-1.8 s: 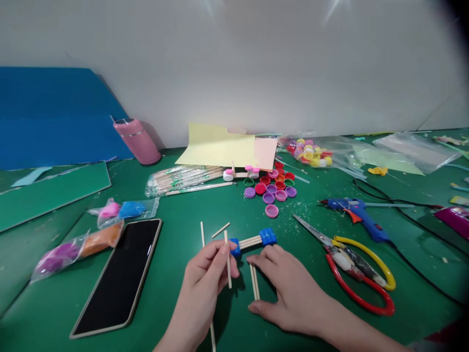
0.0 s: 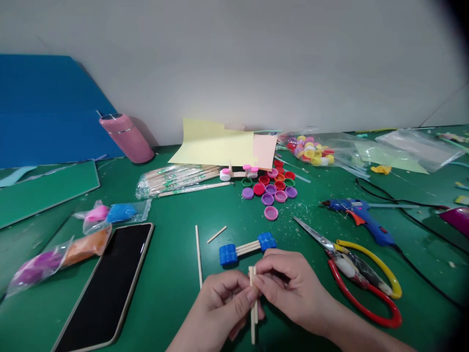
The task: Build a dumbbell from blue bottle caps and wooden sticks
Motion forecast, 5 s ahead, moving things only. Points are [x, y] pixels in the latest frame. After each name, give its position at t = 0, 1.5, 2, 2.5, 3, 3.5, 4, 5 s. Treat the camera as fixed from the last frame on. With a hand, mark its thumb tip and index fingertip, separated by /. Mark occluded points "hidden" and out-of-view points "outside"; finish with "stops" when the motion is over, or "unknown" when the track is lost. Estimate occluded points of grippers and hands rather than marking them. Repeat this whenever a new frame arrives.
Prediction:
wooden stick: [251, 291] [266, 275] [265, 275] [272, 272] stops
short wooden stick: [256, 291] [270, 270] [269, 269] [275, 265] stops
left hand: [263, 286]/[258, 306] [271, 286]/[278, 295] [269, 283]/[277, 297] [276, 282]/[283, 291] [278, 286]/[283, 292] unknown
right hand: [255, 281]/[256, 293] [267, 247]/[276, 263] [267, 245]/[275, 262] [271, 241]/[278, 255] stops

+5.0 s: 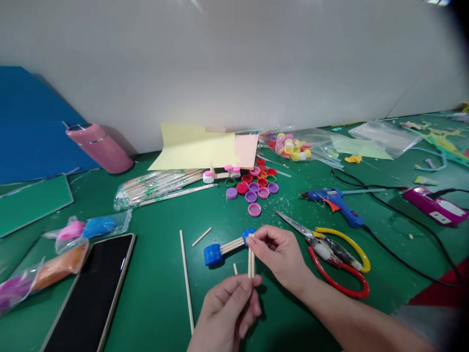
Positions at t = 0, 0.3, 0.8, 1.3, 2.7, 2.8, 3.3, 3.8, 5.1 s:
wooden stick: [249, 267] [250, 267] [250, 267] [248, 267] [240, 257] [226, 250] [215, 216] [227, 232] [241, 248]
short wooden stick: [253, 259] [253, 259] [253, 259] [252, 259] [262, 246] [263, 262] [248, 270] stops
red and yellow scissors: [320, 248] [320, 248] [320, 248] [320, 248] [320, 248] [320, 248] [320, 248] [320, 247] [287, 267]
left hand: [255, 277]/[264, 282] [256, 277]/[264, 282] [256, 278]/[261, 282] [257, 278]/[262, 282] [245, 273]/[251, 274] [234, 269]/[240, 268] [221, 232]/[229, 228] [229, 247]/[237, 254] [231, 263]/[242, 271]
right hand: [248, 239]/[254, 252] [248, 240]/[254, 252] [249, 240]/[254, 252] [247, 239]/[253, 252] [259, 228]/[263, 243] [254, 242]/[262, 256] [253, 259]/[254, 261] [343, 265]/[334, 239] [294, 303]/[281, 246]

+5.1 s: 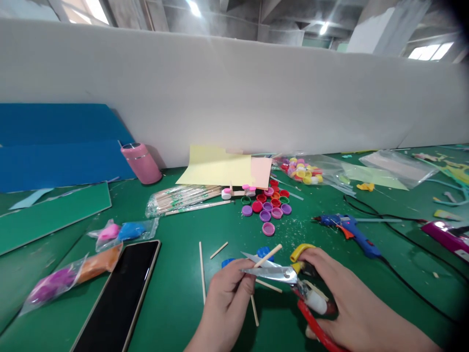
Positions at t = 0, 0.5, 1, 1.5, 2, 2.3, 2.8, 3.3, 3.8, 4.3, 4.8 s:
wooden stick: [262, 261] [263, 263] [265, 265] [263, 263] [255, 255] [248, 250] [244, 248] [246, 247] [245, 245] stops
red and yellow scissors: [303, 287] [304, 289] [305, 290] [303, 290] [292, 282] [289, 282] [286, 282] [286, 282] [284, 283] [282, 285] [280, 286]
left hand: [253, 274]/[263, 283] [252, 275]/[264, 279] [251, 277]/[265, 278] [252, 272]/[261, 277] [248, 266]/[250, 280] [245, 259]/[248, 270] [239, 259]/[242, 269] [240, 259]/[244, 274] [241, 257]/[246, 267] [239, 261]/[247, 264] [236, 259]/[240, 268]
right hand: [312, 327]/[298, 265] [311, 324]/[298, 271] [310, 303]/[300, 277] [303, 300]/[305, 290] [296, 294]/[289, 276] [292, 294]/[292, 283] [285, 294]/[285, 283] [285, 293]/[281, 279] [285, 297]/[283, 285] [285, 301]/[281, 287] [283, 318]/[275, 286]

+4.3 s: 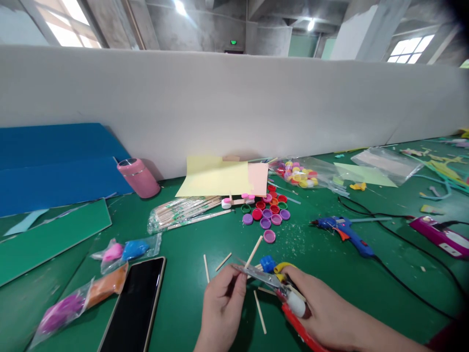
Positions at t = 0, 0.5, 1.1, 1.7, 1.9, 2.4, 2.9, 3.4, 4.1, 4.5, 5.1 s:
wooden stick: [249, 260] [247, 259] [249, 260] [251, 261] [253, 264] [254, 264] [257, 269] [256, 265] stops
red and yellow scissors: [287, 295] [285, 298] [288, 300] [288, 297] [291, 298] [293, 300] [295, 303] [292, 300] [293, 299] stops
left hand: [246, 275]/[253, 278] [243, 274]/[247, 282] [245, 276]/[251, 284] [247, 274]/[252, 285] [247, 276]/[251, 287] [251, 275]/[254, 286] [249, 281]/[252, 292] [248, 278]/[252, 288] [249, 275]/[252, 287] [247, 280]/[250, 290] [249, 276]/[252, 282]
right hand: [290, 309]/[286, 296] [290, 327]/[281, 296] [290, 318]/[288, 306] [289, 311]/[285, 300] [292, 312]/[287, 300] [293, 315]/[291, 305] [296, 316]/[291, 302] [292, 312]/[288, 301] [293, 313]/[292, 303] [291, 310]/[290, 299] [294, 310]/[294, 301]

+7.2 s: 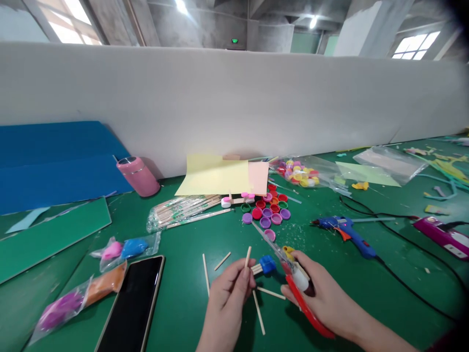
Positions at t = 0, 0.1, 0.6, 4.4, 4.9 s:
red and yellow scissors: [292, 271] [298, 278] [299, 302] hidden [286, 310]
left hand: [251, 269]/[256, 264] [248, 266]/[253, 259] [243, 278]/[250, 266] [242, 273]/[249, 267] [236, 264]/[243, 264]
right hand: [281, 292]/[286, 277] [289, 295]/[292, 280] [296, 327]/[295, 310] unknown

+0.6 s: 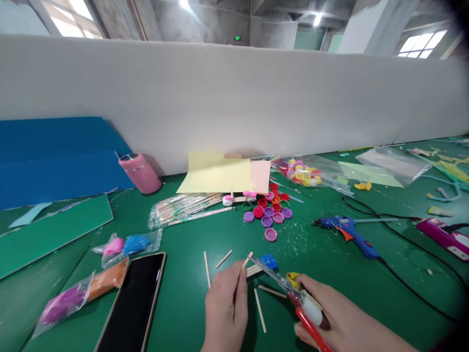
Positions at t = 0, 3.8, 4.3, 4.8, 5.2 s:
wooden stick: [243, 267] [243, 264] [239, 262] [214, 248] [200, 245]
red and yellow scissors: [301, 301] hidden [288, 309] [312, 284] [309, 283]
left hand: [245, 276]/[252, 264] [244, 271]/[251, 265] [238, 262]/[245, 262] [215, 250]/[219, 255] [205, 241]/[207, 242]

